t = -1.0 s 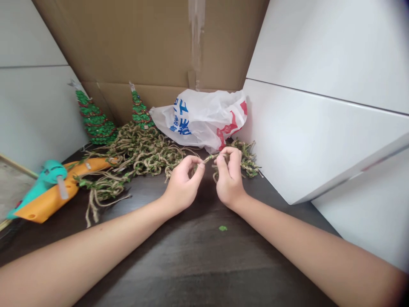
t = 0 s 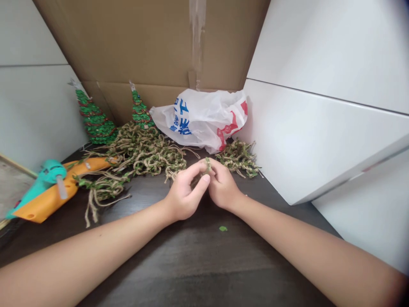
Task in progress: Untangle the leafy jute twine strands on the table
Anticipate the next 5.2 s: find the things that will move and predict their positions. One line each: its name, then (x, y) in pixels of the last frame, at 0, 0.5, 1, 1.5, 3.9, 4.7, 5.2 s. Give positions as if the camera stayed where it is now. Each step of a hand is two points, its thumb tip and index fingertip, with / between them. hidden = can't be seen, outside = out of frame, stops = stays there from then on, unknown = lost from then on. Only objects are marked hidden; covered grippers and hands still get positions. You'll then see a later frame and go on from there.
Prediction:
leafy jute twine strand: (208, 165) (200, 157) (200, 159) (202, 163) hidden (204, 161) (202, 158)
left hand: (210, 176)/(213, 179) (198, 162)/(202, 169) (199, 161)/(200, 173) (201, 168)/(197, 178) (203, 172)/(200, 175) (205, 166)/(205, 171) (205, 165)/(206, 161)
right hand: (202, 167)/(201, 174) (202, 166)/(195, 164) (202, 169)/(196, 170) (206, 170)/(204, 176) (190, 182)/(187, 186) (207, 160)/(203, 163) (204, 164)/(198, 166)

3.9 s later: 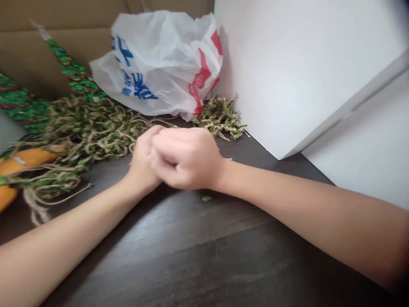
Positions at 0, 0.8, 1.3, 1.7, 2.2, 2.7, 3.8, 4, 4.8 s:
leafy jute twine strand: hidden (171, 129) (167, 125) (173, 133) (172, 135) (169, 134) (164, 123) (162, 132) (166, 130)
left hand: (173, 144)/(170, 147) (170, 134)/(174, 141) (170, 133)/(172, 128) (166, 131)/(169, 142) (168, 134)/(167, 140) (165, 134)/(165, 132) (160, 127)/(171, 129) (150, 120)/(163, 137) (167, 131)/(164, 147)
right hand: (146, 157)/(149, 163) (174, 127)/(172, 133) (172, 133)/(165, 137) (173, 140)/(173, 147) (178, 134)/(182, 146) (171, 137)/(165, 137) (168, 133)/(168, 145) (166, 140)/(169, 151) (168, 136)/(178, 147)

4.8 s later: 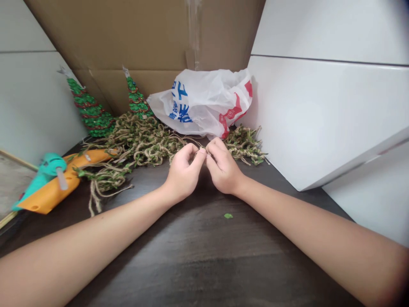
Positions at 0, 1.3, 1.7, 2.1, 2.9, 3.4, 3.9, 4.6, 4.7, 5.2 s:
leafy jute twine strand: (204, 149) (201, 141) (201, 142) (201, 149) (208, 151) (208, 149) (209, 147) (203, 150) stops
left hand: (205, 150)/(199, 162) (202, 147)/(207, 146) (200, 147)/(204, 147) (199, 147)/(199, 158) (202, 150)/(201, 157) (203, 148)/(203, 155) (207, 153)/(209, 160) (200, 153)/(200, 162) (200, 153)/(199, 161) (197, 151)/(196, 160)
right hand: (205, 154)/(212, 164) (203, 151)/(199, 156) (203, 151)/(199, 152) (202, 155)/(203, 162) (219, 147)/(213, 153) (210, 144)/(208, 148) (216, 140)/(212, 141) (199, 160)/(202, 164) (199, 161)/(201, 163) (210, 153)/(214, 163)

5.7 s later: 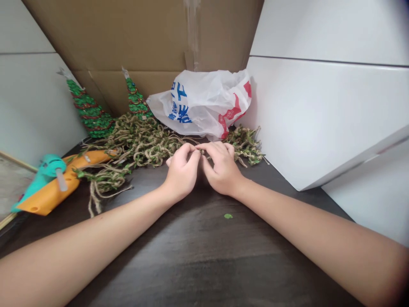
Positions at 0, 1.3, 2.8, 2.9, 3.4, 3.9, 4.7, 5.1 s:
leafy jute twine strand: (203, 153) (200, 146) (215, 153) (214, 152) (207, 152) (205, 153) (206, 163) (207, 159)
left hand: (198, 152)/(198, 160) (203, 150)/(206, 148) (201, 151)/(201, 161) (200, 150)/(202, 157) (202, 150)/(203, 152) (200, 150)/(202, 155) (201, 151)/(207, 147) (200, 151)/(206, 155)
right hand: (202, 156)/(195, 153) (205, 150)/(198, 145) (225, 142)/(218, 150) (223, 142)/(215, 146) (211, 146)/(207, 151) (204, 152)/(202, 154) (202, 155)/(199, 161) (208, 151)/(206, 159)

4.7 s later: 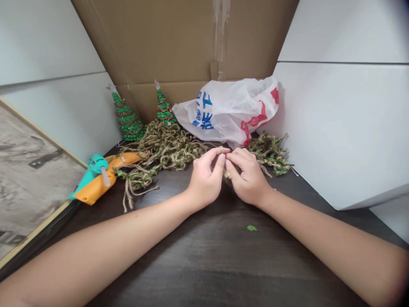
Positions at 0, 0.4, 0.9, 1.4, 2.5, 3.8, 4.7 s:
leafy jute twine strand: (228, 169) (229, 165) (229, 163) (232, 165) (277, 133) (253, 175) (253, 175)
leafy jute twine strand: hidden hidden hidden hidden hidden (178, 143) (189, 51)
left hand: (225, 157)/(231, 153) (224, 157)/(230, 161) (224, 158)/(224, 157) (220, 156)/(226, 156) (217, 163)/(217, 150) (234, 183)/(242, 181) (234, 183)/(238, 186)
right hand: (226, 161)/(221, 166) (232, 157)/(229, 165) (230, 161)/(226, 168) (240, 159)/(242, 170) (304, 89)/(286, 85) (180, 139)/(180, 143) outside

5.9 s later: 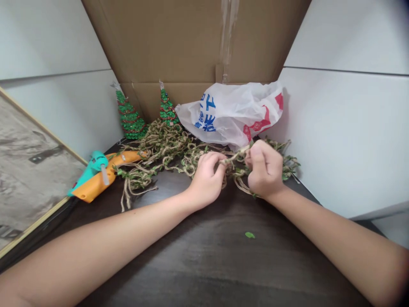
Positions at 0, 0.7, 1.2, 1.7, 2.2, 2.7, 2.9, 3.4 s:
leafy jute twine strand: (238, 156) (257, 145) (273, 144) (265, 142) (243, 141) (227, 158) (230, 158) (222, 154)
left hand: (227, 161)/(229, 166) (224, 161)/(227, 159) (231, 165)/(230, 167) (237, 175)/(236, 162) (222, 157)/(223, 163) (225, 158)/(226, 163) (231, 163)/(231, 172) (223, 155)/(230, 161)
right hand: (254, 145)/(255, 165) (299, 122)/(284, 135) (315, 116)/(300, 126) (294, 118)/(277, 132) (279, 124)/(265, 137) (228, 162)/(226, 164) (237, 155)/(235, 161) (227, 161)/(221, 158)

